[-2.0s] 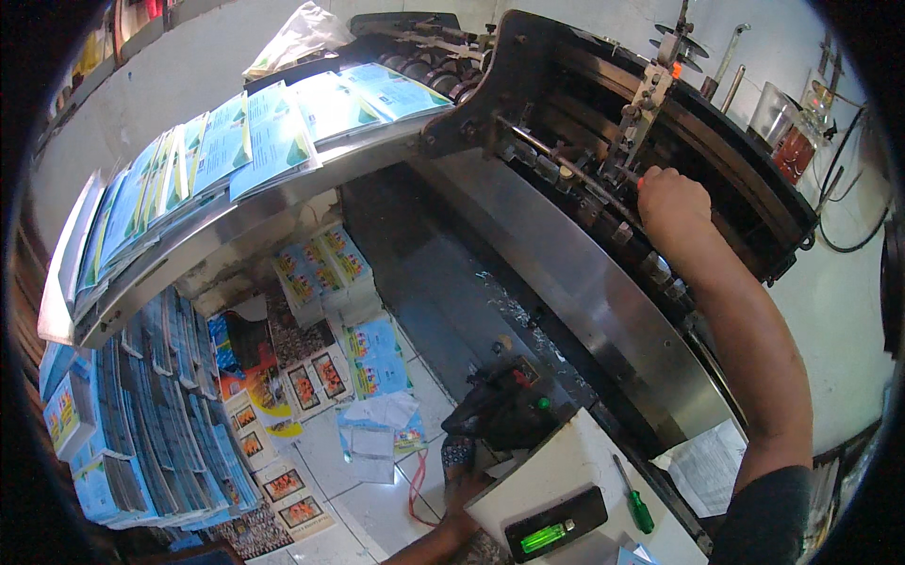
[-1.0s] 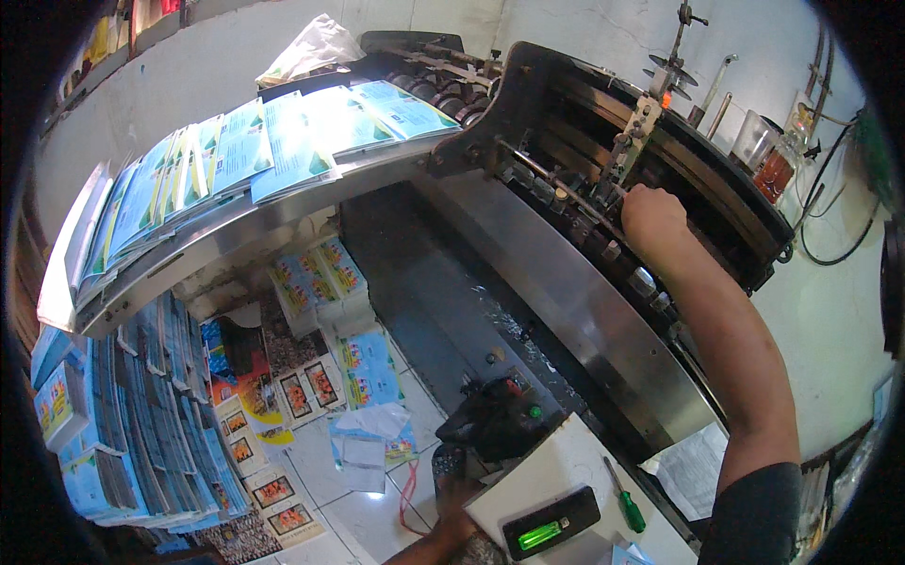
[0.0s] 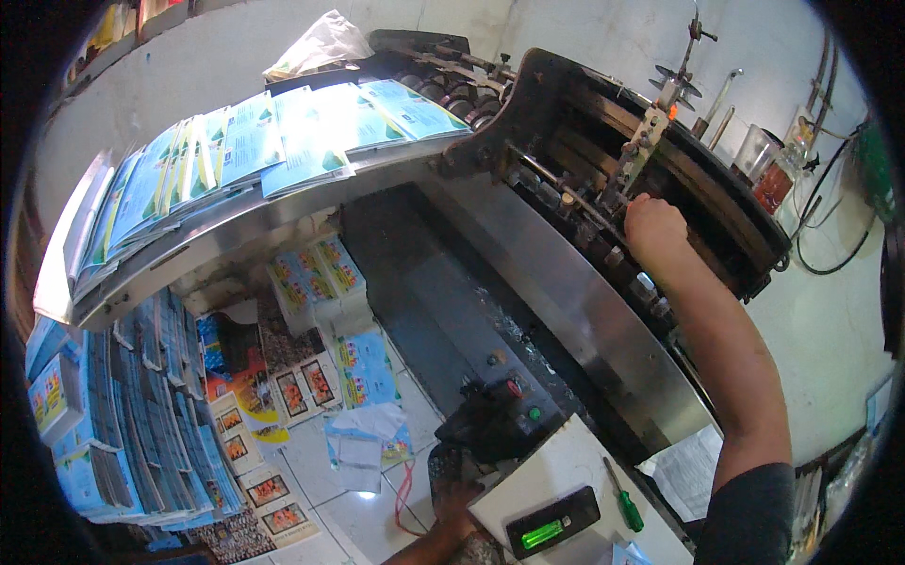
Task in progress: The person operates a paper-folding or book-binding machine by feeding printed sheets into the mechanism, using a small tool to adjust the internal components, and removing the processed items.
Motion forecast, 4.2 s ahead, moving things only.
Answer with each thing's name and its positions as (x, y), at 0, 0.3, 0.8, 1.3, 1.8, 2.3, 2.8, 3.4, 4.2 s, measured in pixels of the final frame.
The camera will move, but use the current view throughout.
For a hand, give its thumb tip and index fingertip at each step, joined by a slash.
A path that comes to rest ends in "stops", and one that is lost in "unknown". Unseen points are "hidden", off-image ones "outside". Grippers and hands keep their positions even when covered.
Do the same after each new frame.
orange-handled needle-nose pliers: (626, 202) (635, 210) (639, 214) (631, 210) (637, 213) (634, 207) (577, 454) (550, 489) (550, 489)
left hand: (495, 522)/(489, 492) (491, 522)/(488, 491) (494, 507)/(489, 492) (492, 502)/(487, 489) (492, 505)/(488, 493) (492, 506)/(489, 494) (490, 506)/(486, 494) (491, 505)/(488, 493) (412, 440)/(409, 431)
right hand: (641, 228)/(647, 216) (637, 245)/(653, 219) (654, 235)/(658, 225) (645, 234)/(646, 214) (649, 224)/(654, 222) (649, 220)/(651, 211) (580, 471)/(577, 431) (652, 554)/(678, 494) outside/(677, 547)

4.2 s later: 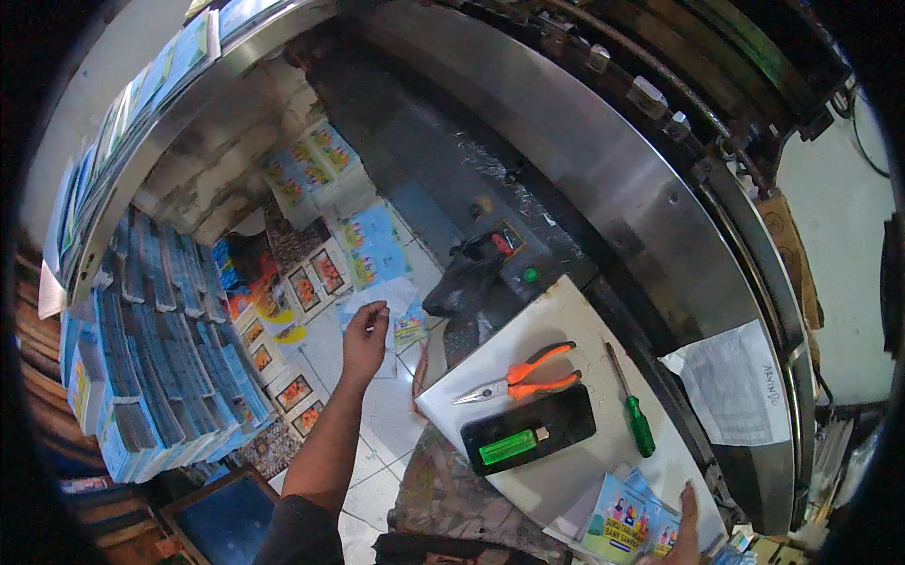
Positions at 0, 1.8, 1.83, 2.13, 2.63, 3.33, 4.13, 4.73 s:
orange-handled needle-nose pliers: (520, 380) (503, 236) (506, 203) (535, 80) (543, 52) (568, 305) (547, 357) (547, 357)
blue printed folded booklet: (636, 523) (636, 523) (636, 523) (636, 523) (636, 523) (636, 523) (612, 542) (605, 560)
left hand: (385, 317)/(384, 307) (472, 393)/(459, 373) (473, 393)/(459, 372) (470, 385)/(457, 362) (465, 382)/(457, 367) (467, 385)/(459, 370) (467, 381)/(454, 363) (404, 446)/(399, 428)
right hand: (635, 546)/(690, 484) (505, 234)/(515, 227) (502, 211)/(512, 210) (532, 78)/(523, 83) (544, 45)/(531, 51) (582, 332)/(588, 303) outside/(629, 530) outside/(613, 544)

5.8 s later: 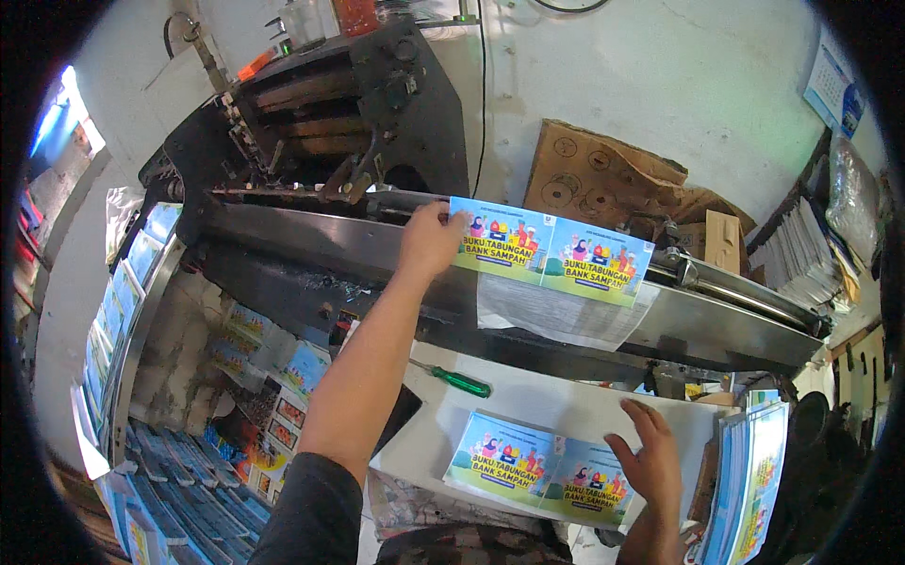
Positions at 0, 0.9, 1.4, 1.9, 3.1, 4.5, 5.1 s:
blue printed folded booklet: (549, 251) (536, 249) (500, 383) (469, 526) (283, 427) (535, 467) (575, 173)
left hand: (463, 216)/(453, 214) (445, 179)/(449, 203) (307, 368)/(323, 372) (346, 528)/(341, 531) (204, 448)/(161, 423) (311, 354)/(303, 342) (301, 361)/(307, 370)
right hand: (610, 439)/(625, 405) (531, 506)/(535, 474) (661, 439)/(691, 372) (657, 519)/(672, 506) (416, 476)/(397, 444) (536, 527)/(543, 494) (660, 215)/(622, 165)

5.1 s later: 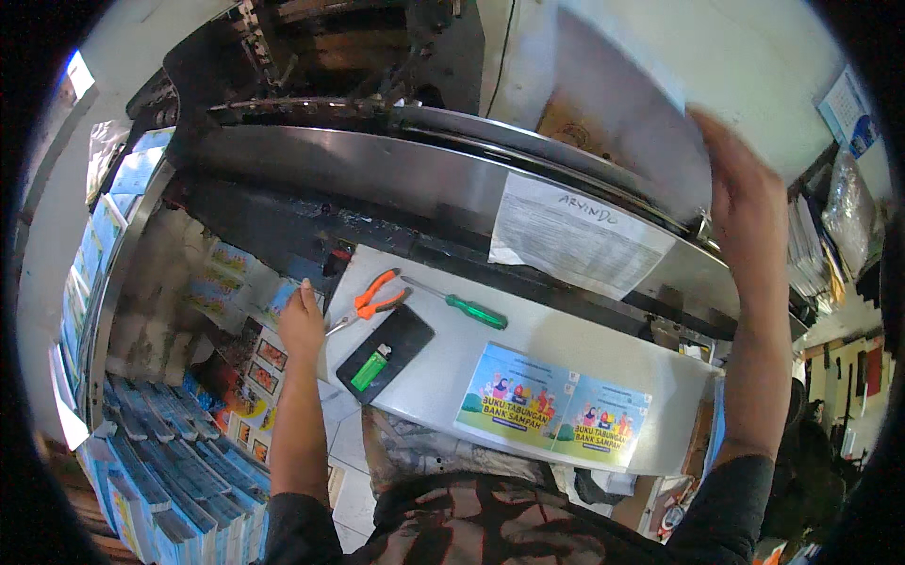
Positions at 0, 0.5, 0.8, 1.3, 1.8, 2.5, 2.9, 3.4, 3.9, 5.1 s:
blue printed folded booklet: (633, 113) (137, 177) stops
blue printed folded booklet: (554, 405) (554, 405) (556, 402) (595, 350) (548, 161) (395, 130) (395, 130) (395, 130) (290, 120) (581, 381)
left hand: (304, 285)/(308, 296) (310, 290)/(311, 304) (329, 280)/(327, 293) (335, 281)/(337, 297) (336, 282)/(338, 294) (335, 283)/(336, 295) (333, 288)/(335, 299) (306, 306)/(313, 310) (279, 120)/(291, 126) (465, 437)/(473, 418)
right hand: (716, 164)/(691, 112) (567, 374)/(565, 340) (567, 462)/(583, 413) (704, 335)/(703, 323) (604, 227)/(586, 205) (584, 454)/(595, 399) (577, 458)/(587, 401) (460, 327)/(467, 293) (461, 325)/(457, 282) (606, 413)/(603, 371)

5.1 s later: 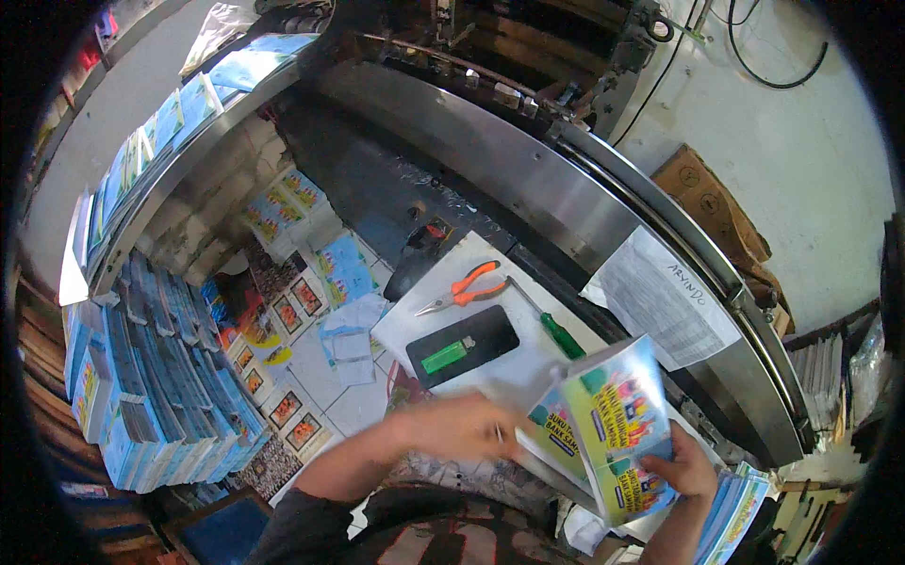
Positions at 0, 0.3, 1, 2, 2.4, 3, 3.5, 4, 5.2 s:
orange-handled needle-nose pliers: (464, 292) (458, 285) (453, 245) (474, 19) (474, 27) (466, 67) (475, 56) (456, 43) (469, 50)
left hand: (518, 453)/(524, 436) (455, 295)/(446, 268) (451, 264)/(448, 210) (444, 261)/(439, 251) (443, 265)/(441, 260) (410, 95)/(405, 94) (422, 60)/(430, 63) (431, 73)/(440, 78) (409, 159)/(401, 145)
right hand: (639, 464)/(644, 427) (626, 430)/(645, 386) (502, 279)/(476, 218) (479, 33)/(497, 33) (469, 34)/(496, 31) (480, 81)/(490, 70) (487, 71)/(494, 64) (462, 57)/(474, 53) (474, 65)/(482, 58)

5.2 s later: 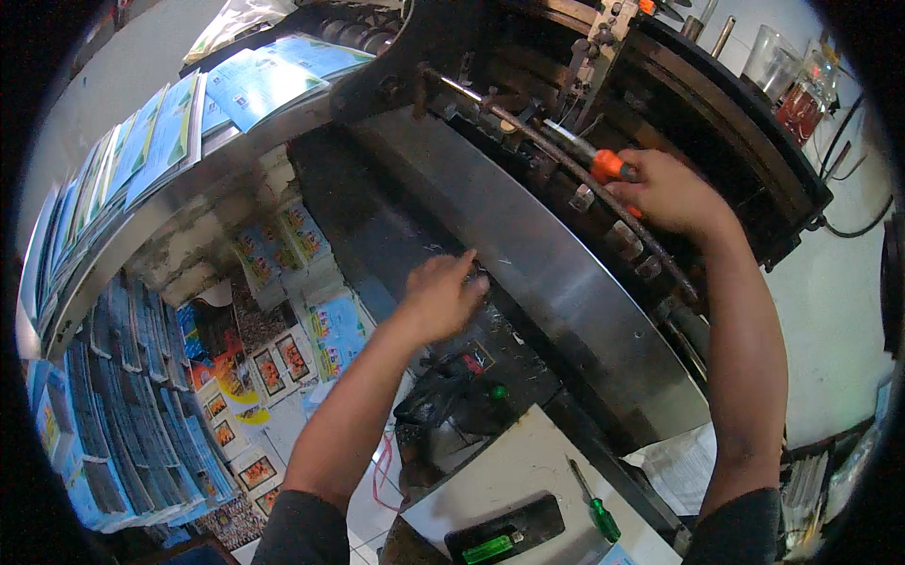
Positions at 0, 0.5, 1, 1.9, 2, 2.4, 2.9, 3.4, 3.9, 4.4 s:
orange-handled needle-nose pliers: (607, 164) (629, 147) (625, 146) (610, 135) (609, 136) (609, 138) stops
left hand: (481, 284)/(469, 256) (453, 435)/(446, 408) (455, 484)/(454, 472) stops
right hand: (611, 192)/(616, 178) (646, 167)/(650, 153) (647, 174)/(647, 152) (633, 154)/(634, 136) (633, 154)/(634, 136) (632, 158)/(634, 138) (633, 149)/(635, 139) (640, 148)/(640, 141) (635, 153)/(635, 141) (637, 159)/(637, 144)

